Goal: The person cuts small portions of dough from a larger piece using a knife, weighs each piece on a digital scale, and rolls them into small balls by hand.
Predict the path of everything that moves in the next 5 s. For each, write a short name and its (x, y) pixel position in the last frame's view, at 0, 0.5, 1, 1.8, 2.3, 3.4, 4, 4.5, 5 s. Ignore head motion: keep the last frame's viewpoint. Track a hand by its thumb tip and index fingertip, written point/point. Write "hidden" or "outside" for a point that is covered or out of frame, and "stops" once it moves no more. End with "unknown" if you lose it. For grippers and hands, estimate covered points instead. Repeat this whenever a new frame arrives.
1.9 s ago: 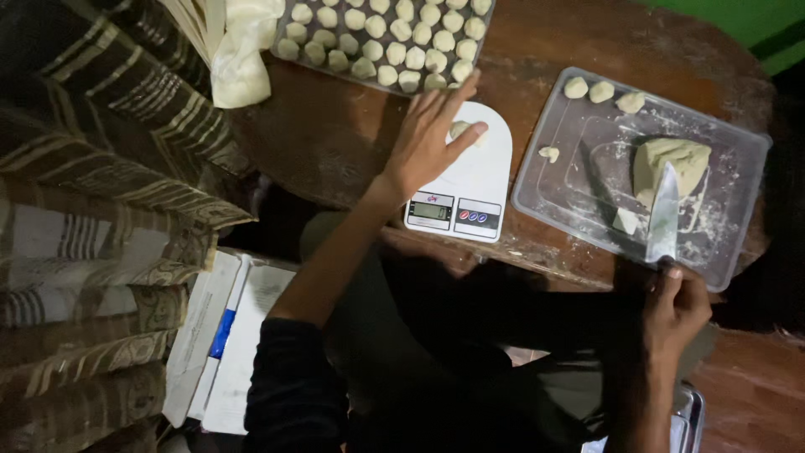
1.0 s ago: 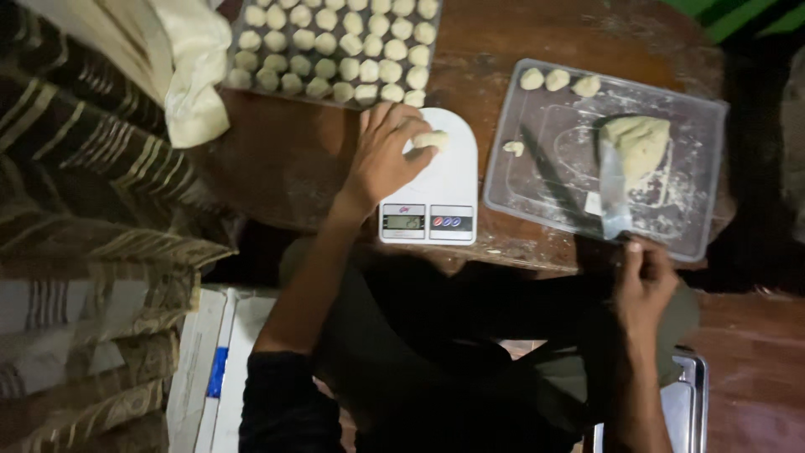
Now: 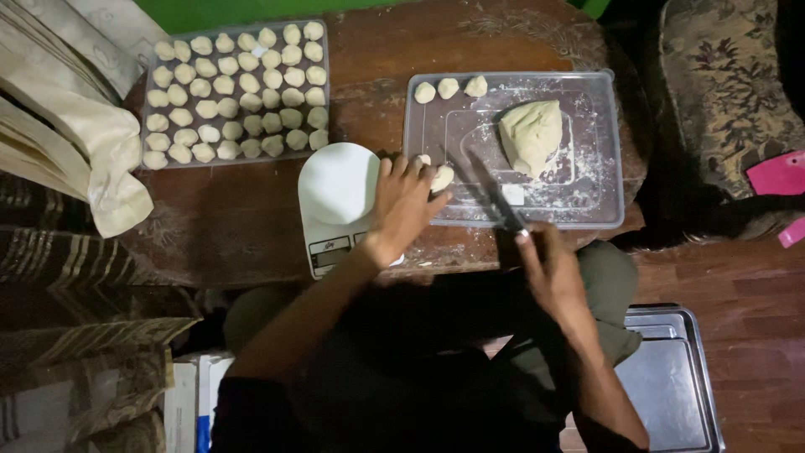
kitchen knife: (501, 204) (480, 206) (468, 198) (490, 187) (496, 188) (480, 191) (469, 188) (469, 189) (460, 194)
small dough portion: (441, 179) (444, 180) (443, 184) (343, 162) (336, 183) (336, 183) (327, 183) (311, 177) (316, 176)
left hand: (454, 195)/(431, 178) (451, 189)/(440, 177) (446, 194)/(442, 181) (345, 160)/(340, 157) (328, 176)/(322, 159) (308, 182)/(295, 167) (327, 189)/(316, 180) (303, 181)/(297, 174) (316, 181)/(307, 173)
right hand: (517, 238)/(524, 231) (512, 256)/(494, 223) (510, 246)/(489, 211) (519, 226)/(525, 221) (524, 223)/(529, 208) (507, 216)/(512, 195) (498, 212)/(504, 201) (504, 215)/(507, 200) (432, 241)/(442, 232)

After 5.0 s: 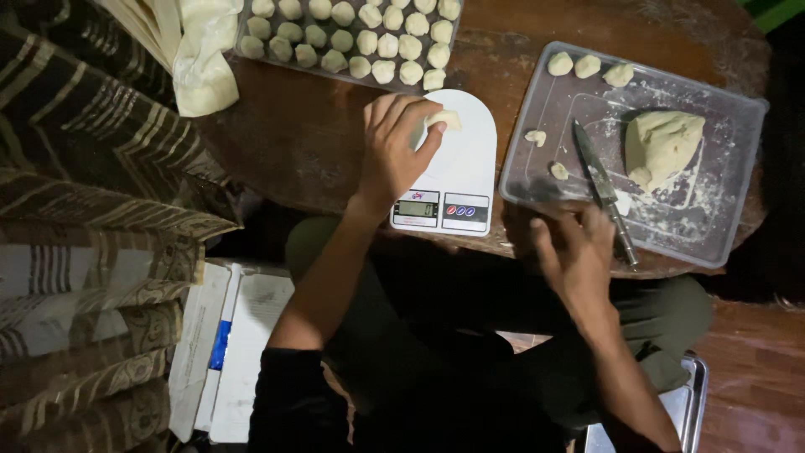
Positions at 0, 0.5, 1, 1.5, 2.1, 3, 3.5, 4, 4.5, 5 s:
kitchen knife: (604, 191) (604, 191) (604, 191) (601, 184) (630, 168) (595, 158) (580, 152) (602, 165) (603, 174) (598, 169)
small dough portion: (444, 120) (444, 132) (444, 132) (445, 129) (502, 131) (570, 123) (569, 119) (454, 109) (446, 129) (446, 129)
left hand: (443, 125)/(437, 113) (447, 129)/(446, 113) (425, 116)/(419, 85) (439, 131)/(438, 109) (500, 144)/(497, 122) (580, 133)/(569, 125) (583, 134)/(579, 117) (473, 115)/(470, 96) (442, 114)/(443, 79) (378, 103)/(372, 66)
right hand: (535, 225)/(547, 219) (549, 226)/(564, 217) (590, 222)/(598, 202) (606, 220)/(622, 198) (618, 224)/(630, 219) (599, 224)/(594, 184) (575, 227)/(577, 183) (608, 211)/(621, 207) (615, 210)/(635, 191) (599, 209)/(604, 196)

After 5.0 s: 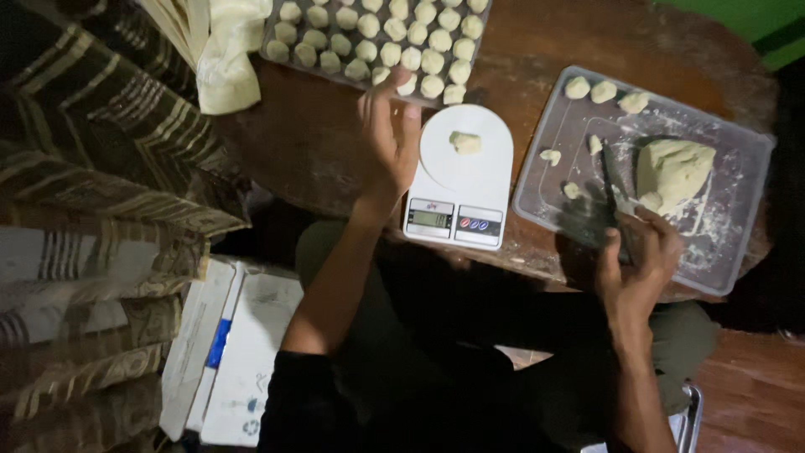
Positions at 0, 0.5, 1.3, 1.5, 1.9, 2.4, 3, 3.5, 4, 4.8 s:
kitchen knife: (618, 191) (617, 203) (614, 189) (566, 195) (562, 194) (557, 191) (622, 196) (611, 199) stops
tiny dough scrap: (551, 156) (551, 156) (553, 153) (552, 156) (551, 155) (556, 155) (507, 144) (456, 133) (441, 143) (441, 143)
left hand: (410, 112)/(406, 75) (424, 109)/(420, 83) (551, 165)/(554, 142) (555, 161)/(550, 152) (557, 165)/(548, 163) (553, 166)/(545, 168) (484, 116)/(484, 118) (457, 127)/(460, 126) (435, 107)/(445, 100) (437, 125)/(441, 114)
right hand: (616, 231)/(621, 218) (621, 230)/(625, 221) (609, 250)/(623, 224) (567, 265)/(589, 218) (564, 257)/(573, 216) (578, 256)/(573, 210) (633, 245)/(643, 210) (614, 246)/(623, 223) (624, 240)/(643, 223) (622, 231)/(634, 214)

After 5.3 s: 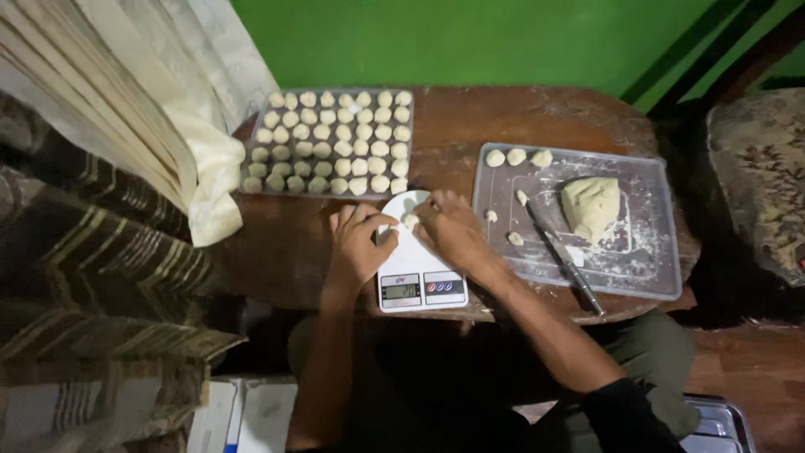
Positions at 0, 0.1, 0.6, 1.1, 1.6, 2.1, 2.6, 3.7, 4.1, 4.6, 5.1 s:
small dough portion: (411, 221) (415, 221) (481, 213) (511, 219) (509, 226) (507, 233) (524, 237) (521, 233) (524, 248) hidden hidden
left hand: (396, 236)/(395, 227) (396, 237)/(394, 227) (486, 215)/(488, 208) (514, 235)/(513, 203) (518, 234)/(522, 228) (507, 225)/(517, 224) (519, 237)/(526, 240) (522, 231)/(534, 228) (514, 230)/(515, 237) (523, 221)/(511, 199) (447, 191)/(492, 162)
right hand: (419, 226)/(418, 218) (420, 233)/(417, 219) (493, 212)/(476, 200) (513, 219)/(507, 210) (513, 230)/(499, 216) (526, 235)/(518, 192) (589, 218)/(505, 198) (532, 220)/(525, 187) (503, 237)/(503, 217) (563, 218)/(555, 174) (515, 236)/(496, 165)

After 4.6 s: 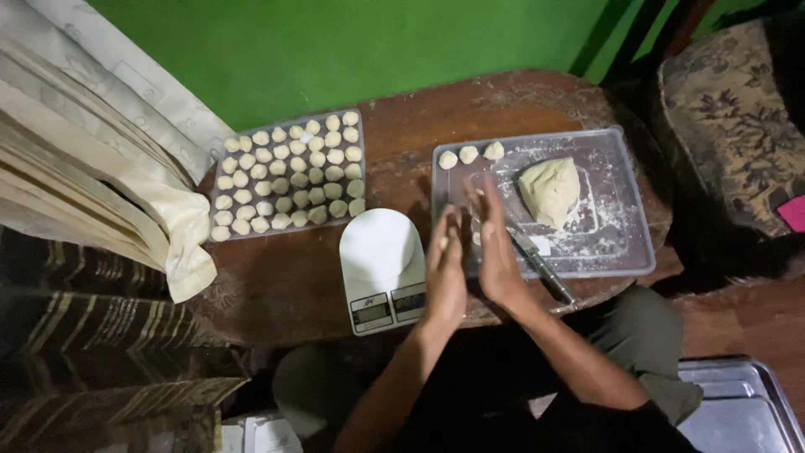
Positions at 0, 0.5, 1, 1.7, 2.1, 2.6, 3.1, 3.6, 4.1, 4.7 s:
small dough portion: hidden hidden hidden (448, 216) (460, 218) (466, 222) (471, 226) (499, 187) (520, 143) (522, 150)
left hand: (456, 228)/(449, 205) (366, 217)/(415, 175) (399, 225)/(445, 190) (440, 224)/(449, 211) (457, 220)/(467, 217) (446, 207)/(467, 196) (459, 217)/(474, 221) (483, 184)/(494, 176) (464, 191)/(465, 186) (481, 221)/(478, 204)
right hand: (490, 220)/(484, 173) (433, 251)/(414, 179) (447, 213)/(442, 158) (453, 215)/(438, 187) (487, 187)/(430, 213) (456, 214)/(431, 213) (461, 236)/(448, 217) (500, 201)/(491, 182) (519, 148)/(512, 140) (527, 246)/(533, 231)

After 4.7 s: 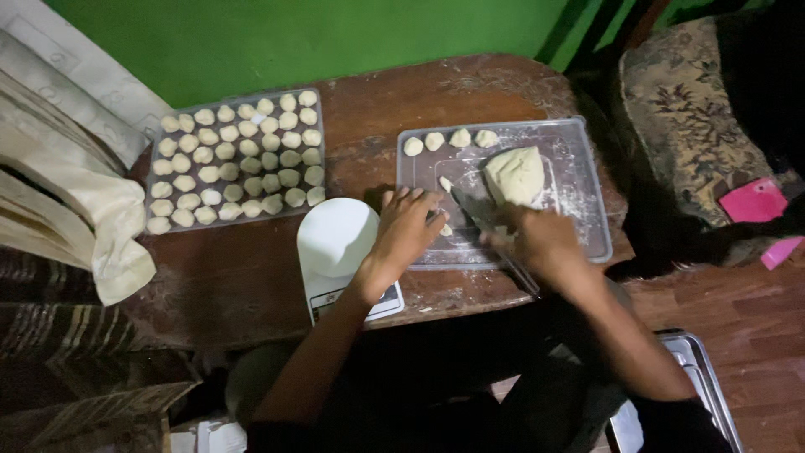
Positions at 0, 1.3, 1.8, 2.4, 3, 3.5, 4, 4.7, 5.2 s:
kitchen knife: (491, 237) (558, 215) (542, 208) (568, 128) (565, 147) (526, 214) (522, 223) (502, 219) (494, 231)
large dough lump: (516, 175) (528, 179) (525, 176) (518, 174) (519, 194) stops
dough wedge: hidden hidden hidden hidden hidden hidden (490, 207) (478, 216) (458, 220)
left hand: (446, 214)/(443, 197) (516, 215)/(492, 168) (490, 210)/(486, 159) (513, 206)/(496, 156) (505, 217)/(511, 171) (489, 216)/(487, 191) (495, 220)/(491, 198) (472, 229)/(472, 213) (459, 247)/(457, 228)
right hand: (492, 240)/(498, 224) (571, 247)/(558, 225) (552, 258)/(543, 224) (537, 158)/(562, 150) (537, 188)/(560, 188) (536, 271)/(521, 224) (534, 279)/(522, 233) (528, 268)/(516, 231) (523, 279)/(510, 249)

